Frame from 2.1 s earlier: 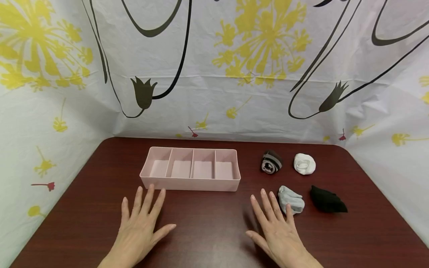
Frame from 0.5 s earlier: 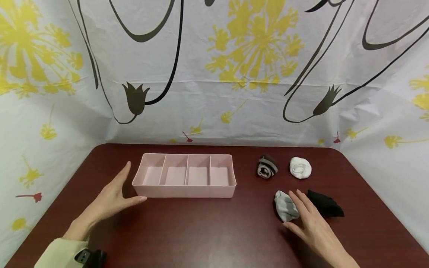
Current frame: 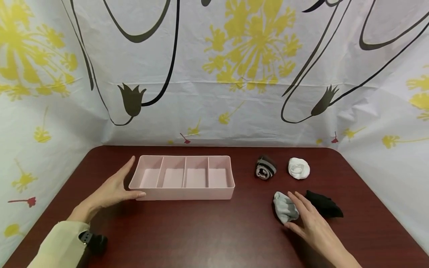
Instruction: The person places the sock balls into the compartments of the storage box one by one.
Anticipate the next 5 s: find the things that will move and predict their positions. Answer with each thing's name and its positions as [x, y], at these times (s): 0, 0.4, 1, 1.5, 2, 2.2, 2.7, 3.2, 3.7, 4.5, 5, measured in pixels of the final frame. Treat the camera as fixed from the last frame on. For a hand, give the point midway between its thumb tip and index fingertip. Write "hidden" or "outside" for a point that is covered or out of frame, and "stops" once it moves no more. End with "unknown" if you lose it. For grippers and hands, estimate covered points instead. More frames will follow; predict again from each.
light gray sock ball: [286, 208] [286, 208] [284, 207] [284, 207] [264, 185] [250, 171] [229, 169] [220, 172] [216, 175] [219, 178] [219, 178]
right hand: [290, 209] [288, 208] [287, 207] [288, 208] [270, 187] [257, 174] [235, 170] [226, 172] [222, 177] [220, 177] [250, 178]

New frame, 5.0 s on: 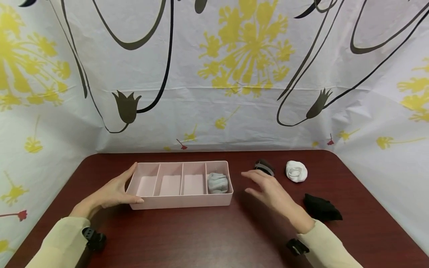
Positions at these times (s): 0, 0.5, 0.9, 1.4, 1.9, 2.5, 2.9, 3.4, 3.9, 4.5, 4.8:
black sock ball: [322, 208] [322, 208] [322, 208] [322, 208] [320, 208] [319, 207] [310, 197] [271, 177] [230, 173] [204, 173] [198, 173]
right hand: [248, 182] [300, 191] [317, 199] [319, 205] [321, 208] [325, 206] [315, 196] [278, 178] [236, 171] [210, 171] [204, 171]

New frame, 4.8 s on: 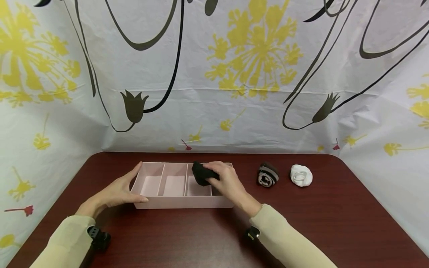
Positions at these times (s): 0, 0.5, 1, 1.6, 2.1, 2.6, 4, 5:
black sock ball: [204, 174] [198, 180] [195, 185] stops
right hand: [209, 172] [202, 178] [199, 184] [199, 187] [195, 187] [205, 183] [274, 171] [270, 171]

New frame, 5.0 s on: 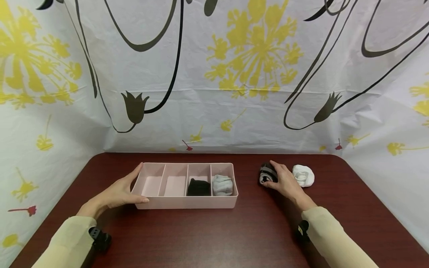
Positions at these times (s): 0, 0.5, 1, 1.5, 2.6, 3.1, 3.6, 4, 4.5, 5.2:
brown and gray striped sock ball: [268, 174] [269, 174] [264, 169] [241, 160] [193, 166] [182, 168] [178, 171] [174, 174] [172, 181] [170, 186]
right hand: [271, 172] [274, 170] [269, 165] [246, 159] [198, 163] [186, 165] [180, 169] [176, 171] [173, 176] [175, 184]

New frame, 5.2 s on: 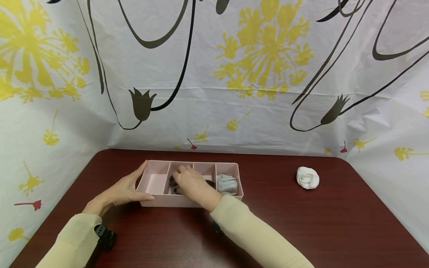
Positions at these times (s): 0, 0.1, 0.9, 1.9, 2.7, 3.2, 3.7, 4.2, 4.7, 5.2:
brown and gray striped sock ball: [175, 185] [175, 185] [186, 187] stops
white sock ball: [308, 178] [308, 178] [308, 178] [308, 178] [308, 178] [308, 178] [308, 177] [306, 177] [302, 177] [298, 177]
right hand: [180, 183] [180, 183] [190, 180] [262, 174] [311, 172] [313, 173] [312, 175] [309, 177] [307, 179] [302, 178]

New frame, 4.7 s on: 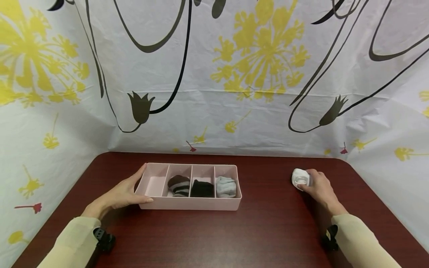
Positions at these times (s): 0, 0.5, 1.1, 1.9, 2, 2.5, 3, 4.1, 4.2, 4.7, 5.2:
white sock ball: [301, 179] [297, 178] [278, 172] [239, 165] [233, 164] [199, 162] [178, 161] [155, 175] [153, 176] [149, 181] [150, 186]
right hand: [306, 180] [302, 179] [284, 173] [244, 167] [238, 166] [204, 165] [184, 163] [160, 175] [160, 176] [156, 179] [156, 182]

